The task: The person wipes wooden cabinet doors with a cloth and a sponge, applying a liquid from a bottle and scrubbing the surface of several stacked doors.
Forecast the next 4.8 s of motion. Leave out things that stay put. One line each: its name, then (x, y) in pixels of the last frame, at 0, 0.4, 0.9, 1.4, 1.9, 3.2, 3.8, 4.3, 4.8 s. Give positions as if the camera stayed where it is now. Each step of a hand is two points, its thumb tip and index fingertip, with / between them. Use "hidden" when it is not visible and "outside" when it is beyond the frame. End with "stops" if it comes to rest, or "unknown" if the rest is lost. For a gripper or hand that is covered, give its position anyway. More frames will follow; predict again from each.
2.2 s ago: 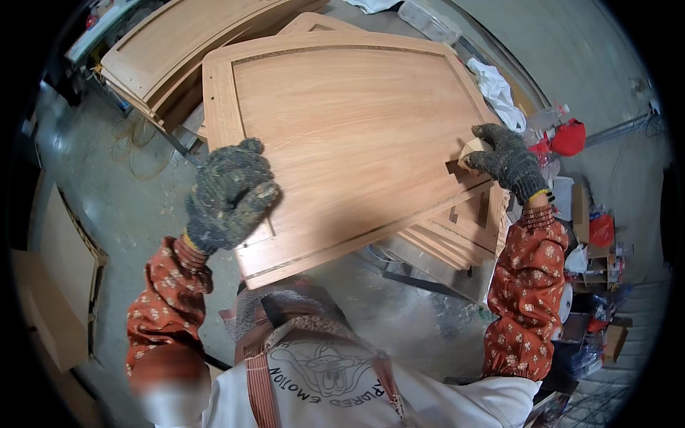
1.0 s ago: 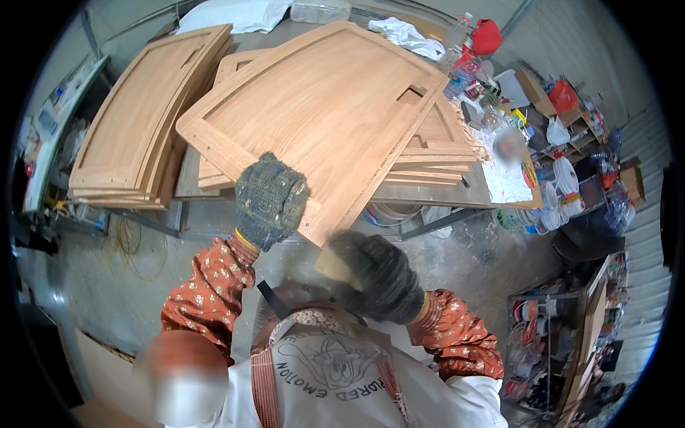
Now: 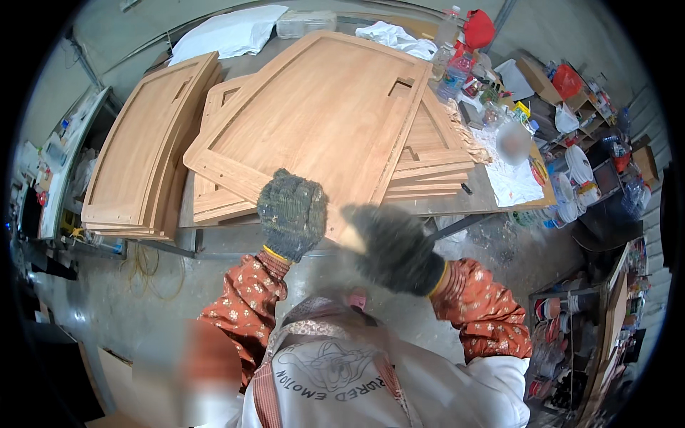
wooden cabinet door with recessed handle: (316, 123) (329, 131) (328, 130) (334, 135) (339, 132) (318, 128) (322, 134) (314, 140) (314, 140)
small tan sponge block: (351, 238) (361, 253) (404, 250) (447, 244) (295, 233) (402, 105) (465, 227) (469, 224) (473, 226)
left hand: (320, 195)/(315, 192) (339, 213)/(335, 189) (344, 235)/(339, 187) (330, 232)/(317, 184) (285, 222)/(271, 177) (291, 216)/(273, 195) (294, 216)/(277, 192) (323, 269)/(321, 238) (301, 265)/(293, 243)
right hand: (354, 242)/(355, 201) (368, 259)/(367, 229) (398, 262)/(418, 237) (436, 260)/(463, 230) (299, 240)/(296, 204) (404, 118)/(393, 99) (458, 240)/(474, 212) (464, 234)/(485, 215) (462, 232)/(486, 212)

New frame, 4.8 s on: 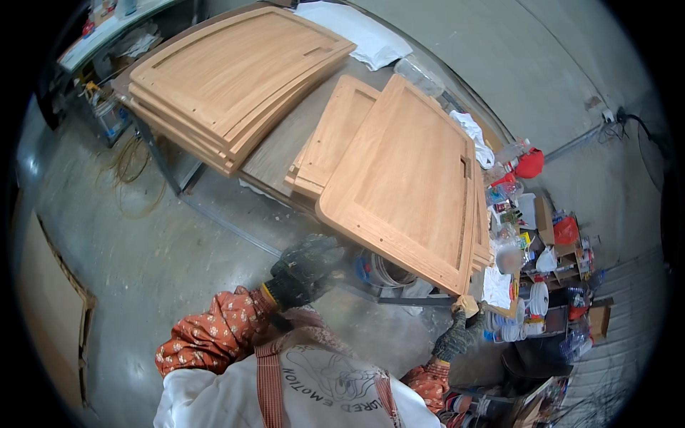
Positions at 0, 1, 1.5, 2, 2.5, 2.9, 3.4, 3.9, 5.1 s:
wooden cabinet door with recessed handle: (407, 182) (413, 180) (389, 183) (385, 178) (382, 166) (435, 147) stops
small tan sponge block: (466, 306) (498, 264) (496, 245) stops
orange-stained cloth: (489, 240) (489, 240) (482, 219) (506, 232) (502, 224) (492, 254) (473, 248) (484, 239) (489, 245)
left hand: (334, 276)/(338, 254) (368, 226)/(363, 223) (347, 214)/(348, 223) (351, 202)/(346, 208) (351, 196)/(346, 194) (493, 240)/(505, 225) (466, 232)/(469, 215) (482, 221)/(485, 204) (487, 233)/(488, 219)
right hand: (460, 307)/(482, 300) (497, 266)/(513, 260) (462, 228)/(466, 212) (485, 240)/(498, 222) (489, 217)/(486, 205) (465, 235)/(461, 228) (465, 241)/(466, 236) (477, 243)/(469, 229) (484, 240)/(479, 228)

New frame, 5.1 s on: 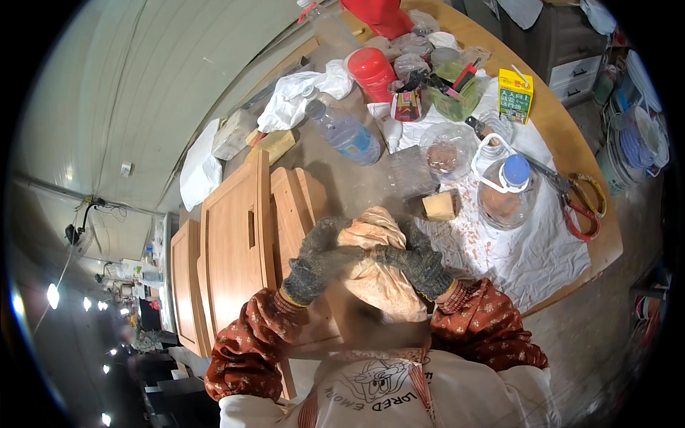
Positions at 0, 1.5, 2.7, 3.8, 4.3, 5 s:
wooden cabinet door with recessed handle: (232, 246) (232, 246) (232, 246) (232, 246) (232, 246) (248, 300)
orange-stained cloth: (380, 262) (392, 244) (387, 252) (400, 253) (408, 244) (344, 162)
clear plastic bottle with blue label: (346, 134) (331, 187) (317, 192) (344, 123) (299, 148) (299, 148)
left hand: (351, 257)/(350, 221) (334, 197)/(346, 165) (335, 220)/(350, 193) (351, 126)/(350, 112) (304, 215)/(279, 184) (308, 343)/(282, 309)
right hand: (379, 250)/(376, 222) (415, 230)/(400, 218) (387, 241)/(383, 221) (418, 253)/(412, 243) (426, 227)/(417, 216) (338, 162)/(341, 137)

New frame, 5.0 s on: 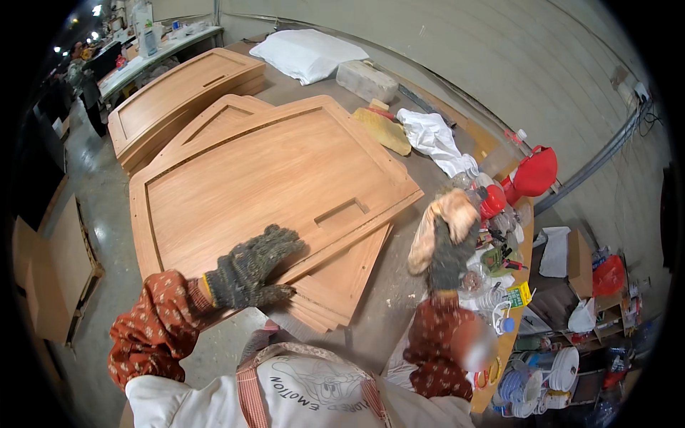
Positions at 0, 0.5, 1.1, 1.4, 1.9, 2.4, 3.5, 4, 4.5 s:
wooden cabinet door with recessed handle: (268, 198) (267, 188) (242, 189) (244, 189) (223, 199) (219, 207) (154, 209) (164, 207) (179, 200)
orange-stained cloth: (442, 223) (349, 256) (403, 214) (440, 182) (352, 116) (190, 150) (230, 136) (271, 127) (218, 159)
left hand: (292, 295)/(302, 246) (288, 308)/(299, 247) (280, 308)/(309, 269) (284, 312)/(312, 274) (303, 310)/(321, 283) (298, 301)/(311, 271) (185, 253)/(150, 222) (181, 255)/(146, 226) (177, 254)/(144, 226)
right hand: (443, 220)/(458, 213) (346, 270)/(333, 241) (399, 226)/(407, 199) (438, 180)/(448, 159) (345, 122)/(354, 107) (183, 159)/(184, 135) (231, 147)/(227, 131) (262, 140)/(262, 126) (207, 177)/(193, 157)

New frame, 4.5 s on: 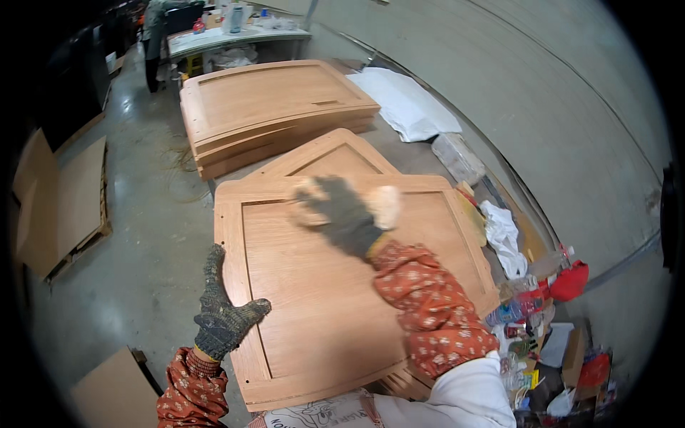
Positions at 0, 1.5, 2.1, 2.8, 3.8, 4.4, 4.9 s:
wooden cabinet door with recessed handle: (342, 280) (335, 283) (344, 243) (323, 236) (335, 227) (342, 242) (338, 239)
orange-stained cloth: (332, 207) (368, 236) (312, 193) (367, 154) (282, 242) (235, 319) (239, 320)
left hand: (270, 305)/(219, 250) (247, 288)/(226, 263) (266, 300)/(279, 291) (247, 300)/(263, 294) (218, 229)/(236, 228) (318, 253)/(324, 247) (318, 252)/(327, 241)
right hand: (311, 221)/(302, 191) (371, 246)/(363, 221) (308, 205)/(314, 184) (366, 157)/(373, 151) (266, 269)/(291, 233) (226, 330)/(222, 301) (228, 325)/(231, 298)

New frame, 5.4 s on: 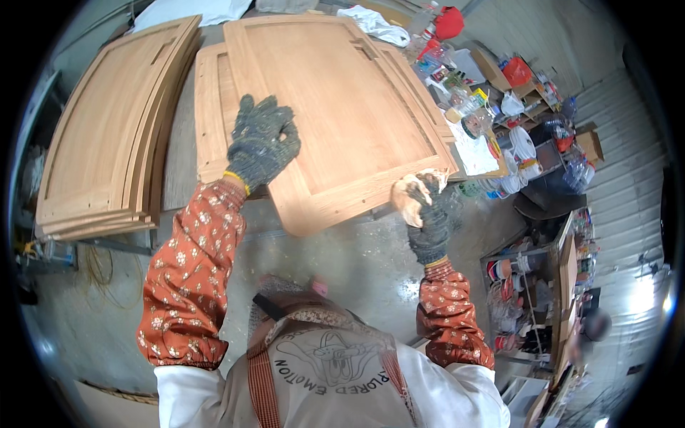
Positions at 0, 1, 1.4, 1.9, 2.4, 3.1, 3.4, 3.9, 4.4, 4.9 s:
wooden cabinet door with recessed handle: (326, 112) (336, 118) (345, 118) (348, 121) (347, 120) (341, 119) (342, 111) (349, 100) (371, 82) (387, 84)
orange-stained cloth: (413, 195) (421, 160) (389, 187) (369, 196) (441, 174) (419, 175) (425, 197) (418, 145) (363, 76) (390, 104)
left hand: (290, 139)/(289, 126) (273, 143)/(277, 125) (269, 146)/(270, 135) (266, 142)/(268, 134) (261, 144)/(264, 136) (252, 145)/(256, 129) (246, 145)/(253, 122) (263, 152)/(268, 134) (330, 137)/(324, 135) (419, 182)/(411, 169)
right hand: (399, 208)/(410, 183) (419, 171)/(426, 150) (371, 196)/(379, 171) (353, 208)/(365, 178) (436, 173)/(440, 156) (420, 170)/(430, 160) (434, 179)/(428, 171) (417, 148)/(412, 127) (364, 85)/(356, 67) (392, 116)/(383, 100)

